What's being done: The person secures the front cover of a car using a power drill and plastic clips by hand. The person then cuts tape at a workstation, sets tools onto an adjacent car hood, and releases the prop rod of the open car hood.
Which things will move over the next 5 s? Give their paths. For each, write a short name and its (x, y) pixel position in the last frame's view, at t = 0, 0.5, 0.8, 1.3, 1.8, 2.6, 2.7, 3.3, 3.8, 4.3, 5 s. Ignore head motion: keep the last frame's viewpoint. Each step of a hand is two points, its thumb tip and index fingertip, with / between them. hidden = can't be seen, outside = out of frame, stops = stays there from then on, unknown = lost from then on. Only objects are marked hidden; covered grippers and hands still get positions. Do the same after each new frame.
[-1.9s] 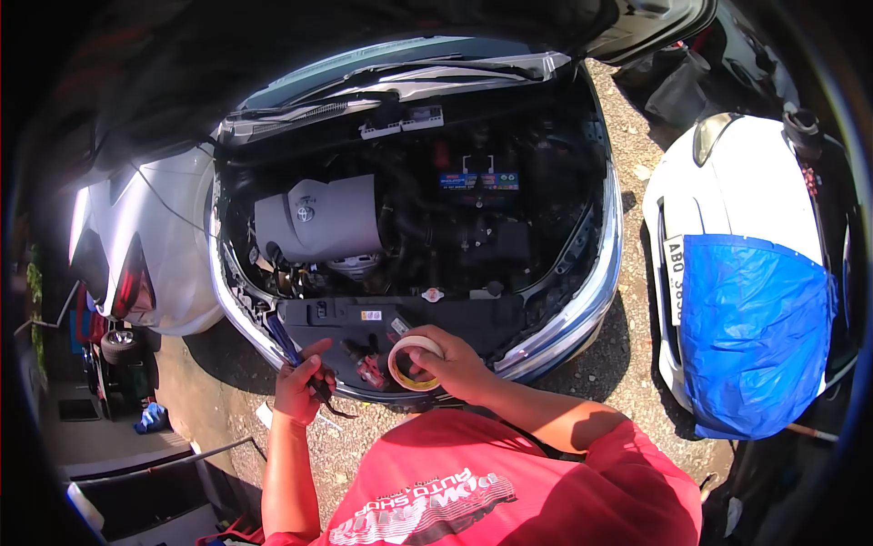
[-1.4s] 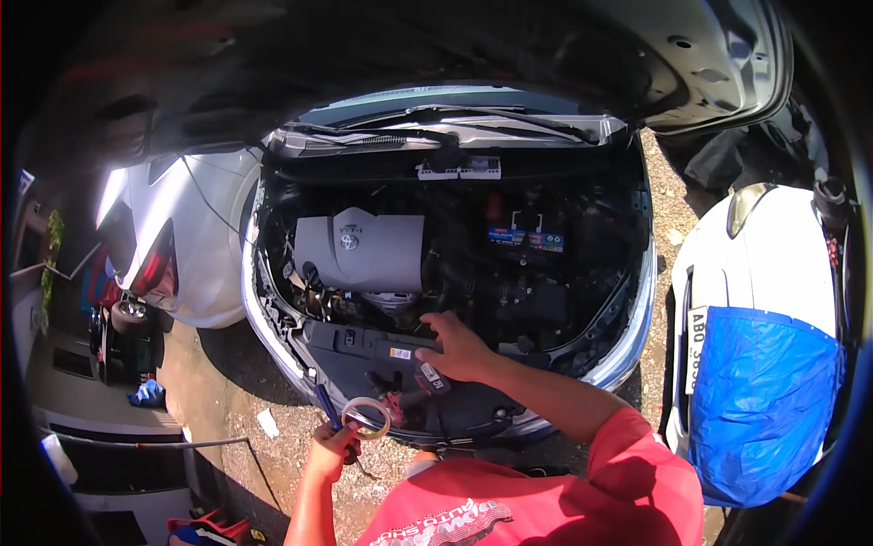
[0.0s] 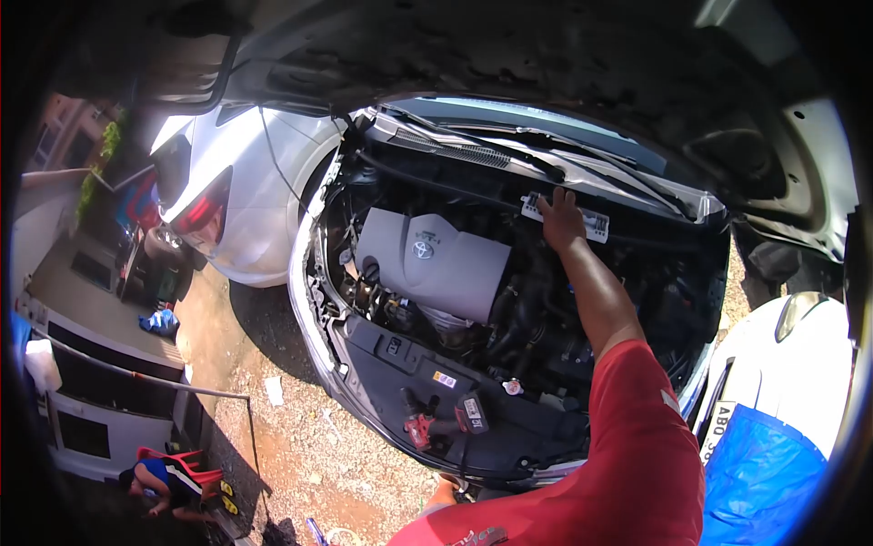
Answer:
bunch of blue-handled hand tools: (318, 534) (326, 545) outside outside outside outside outside outside outside outside outside
clear plastic box of clips: (565, 217) (566, 220) (567, 221) (561, 223) (449, 396) (265, 533) (260, 538) outside outside outside outside

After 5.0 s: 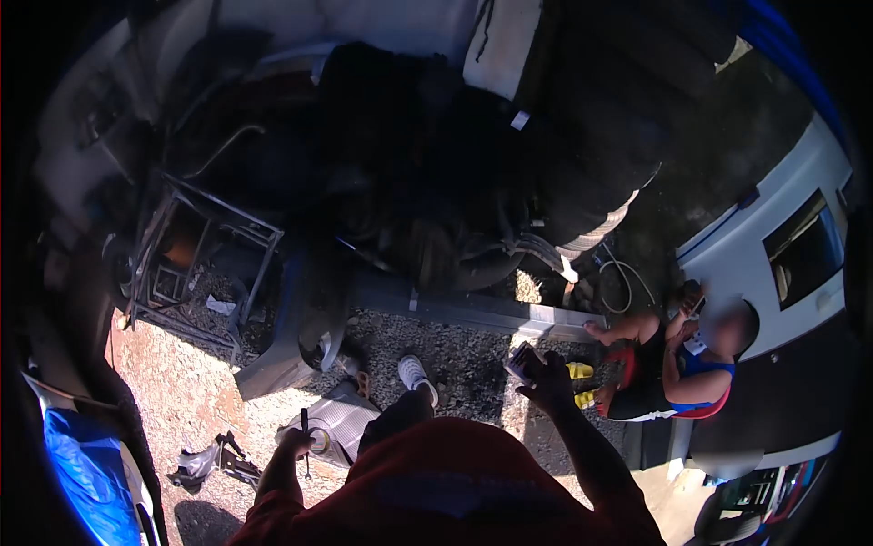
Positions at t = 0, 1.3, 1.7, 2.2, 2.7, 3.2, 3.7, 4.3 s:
roll of masking tape: (316, 440) (396, 394) (386, 354) (411, 369) (417, 300) (485, 183) (503, 168) (506, 161)
bunch of blue-handled hand tools: (306, 427) (365, 395) (359, 346) (385, 366) (394, 293) (444, 190) (452, 181) (487, 180)
clear plastic box of clips: (528, 367) (497, 141) stops
left hand: (315, 441)/(307, 443) (396, 405)/(392, 412) (382, 368)/(380, 369) (408, 372)/(405, 387) (415, 299)/(410, 315) (463, 197)/(453, 203) (470, 189)/(471, 196) (501, 188)/(499, 199)
right hand: (520, 392)/(529, 352) (491, 148)/(494, 122) (497, 145)/(495, 121) (491, 149)/(481, 124) (481, 144)/(480, 119) (490, 174)/(485, 180) (505, 168)/(510, 161) (490, 184)/(486, 190)

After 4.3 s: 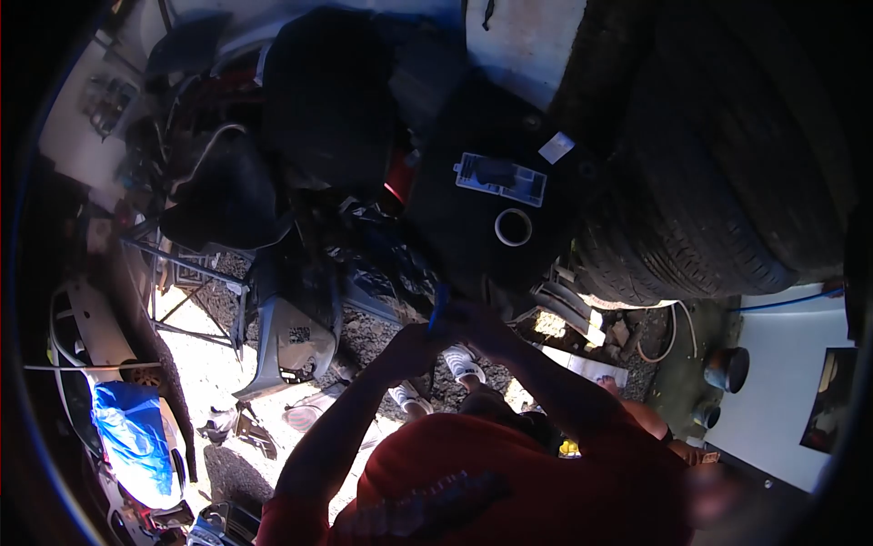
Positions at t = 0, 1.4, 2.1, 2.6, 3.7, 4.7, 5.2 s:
bunch of blue-handled hand tools: (439, 310) (536, 164) (519, 193) (482, 287) (539, 194) (535, 143) (504, 144)
left hand: (451, 339)/(448, 348) (407, 351)/(406, 334) (403, 353)/(399, 330) (459, 344)/(443, 300) (387, 391)/(376, 371) (372, 415)/(362, 398) (366, 426)/(356, 410)
right hand: (439, 323)/(436, 322) (525, 172)/(530, 174) (505, 207)/(506, 210) (472, 294)/(473, 294) (532, 201)/(530, 201) (539, 153)/(539, 145) (514, 155)/(503, 133)

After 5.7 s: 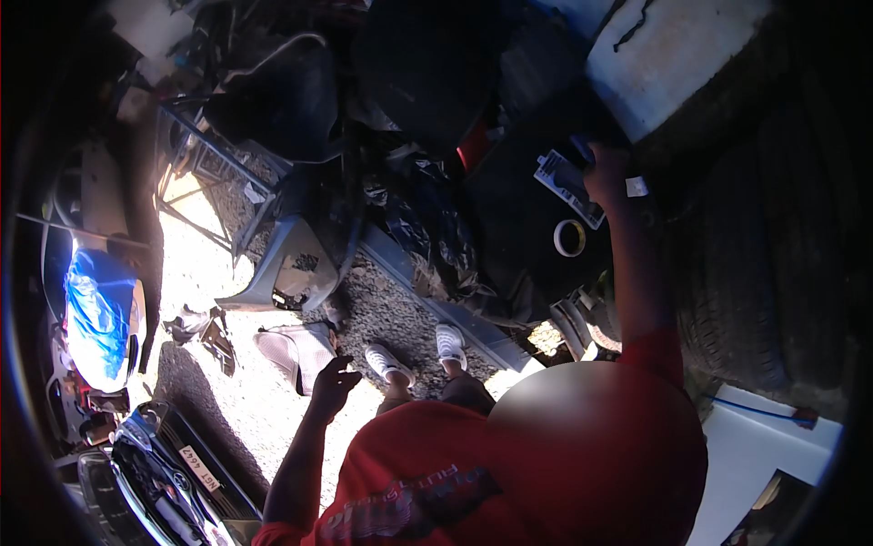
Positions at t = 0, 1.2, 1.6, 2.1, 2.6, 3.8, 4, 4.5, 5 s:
red and black cordless drill: hidden hidden (166, 488) (166, 488) (166, 488) (161, 486) (169, 487) (183, 492) (122, 457)
left hand: (360, 377)/(352, 358) (347, 402)/(340, 394) (354, 467)/(353, 469) (352, 532)/(357, 532) (288, 513)/(295, 515) (157, 478)/(160, 484) (163, 479)/(166, 487) (178, 487)/(179, 493) (119, 451)/(122, 457)
right hand: (588, 163)/(590, 142) (483, 212)/(483, 189) (382, 393)/(371, 380) (259, 489)/(251, 485) (202, 470)/(200, 468) (149, 367)/(151, 361) (123, 359)/(124, 355) (106, 351)/(107, 347) (97, 386)/(98, 385)

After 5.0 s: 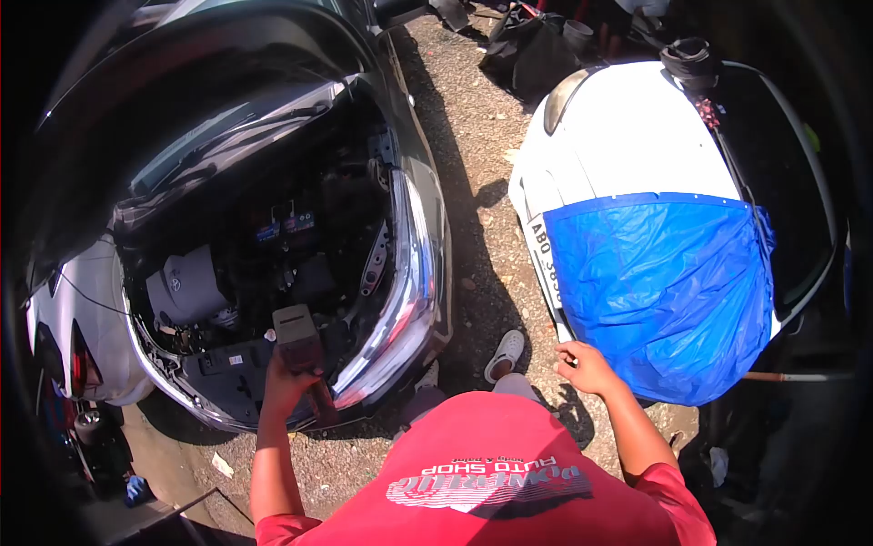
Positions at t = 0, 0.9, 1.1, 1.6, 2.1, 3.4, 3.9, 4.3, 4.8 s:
red and black cordless drill: (301, 360) (671, 273) (685, 295) (719, 291) (739, 287) (730, 289) (741, 272) stops
grey cordless impact wrench: hidden hidden (358, 196) (423, 161) (680, 180) (739, 235) stops
left hand: (321, 377)/(305, 345) (344, 180)/(356, 184) (342, 187)/(352, 183) (417, 186)/(417, 188) (664, 201)/(661, 194) (733, 244)/(721, 232) (613, 196)/(601, 188) (447, 196)/(435, 201) (448, 110)/(447, 115)
right hand: (556, 374)/(559, 352) (654, 284)/(658, 285) (671, 305)/(675, 307) (711, 295)/(714, 296) (732, 286)/(735, 292) (721, 287)/(730, 293) (708, 247)/(724, 239) (556, 166)/(553, 151) (510, 96)/(504, 91)

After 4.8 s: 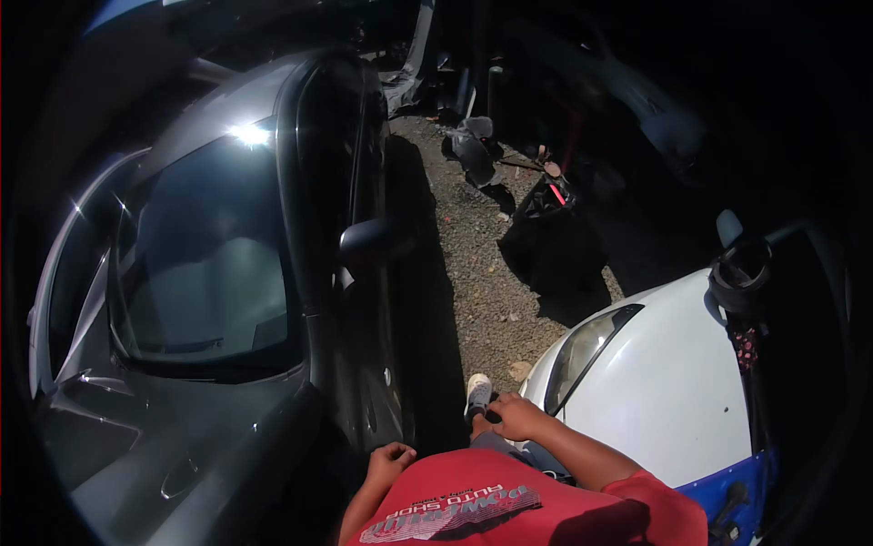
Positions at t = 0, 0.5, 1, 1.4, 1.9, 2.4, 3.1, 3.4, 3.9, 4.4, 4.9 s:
blue and yellow motorcycle helmet: hidden hidden hidden (343, 52) (343, 52) (343, 52) (344, 53) (369, 46) (449, 56) (488, 92) (501, 100)
left hand: (413, 451)/(412, 452) (418, 203)/(417, 203) (396, 107)/(395, 107) (411, 83)/(411, 80) (396, 60)/(397, 57) (373, 43)/(372, 40) (347, 49)/(344, 48) (374, 31)/(369, 31) (445, 36)/(442, 37) (495, 67)/(496, 76) (509, 93)/(513, 93)
right hand: (495, 427)/(492, 408) (512, 268)/(506, 258) (503, 175)/(502, 172) (506, 172)/(509, 174) (460, 94)/(459, 96) (470, 130)/(471, 134) (456, 87)/(457, 88) (450, 97)/(452, 99) (439, 114)/(442, 118) (418, 123)/(419, 130) (417, 145)/(415, 156)

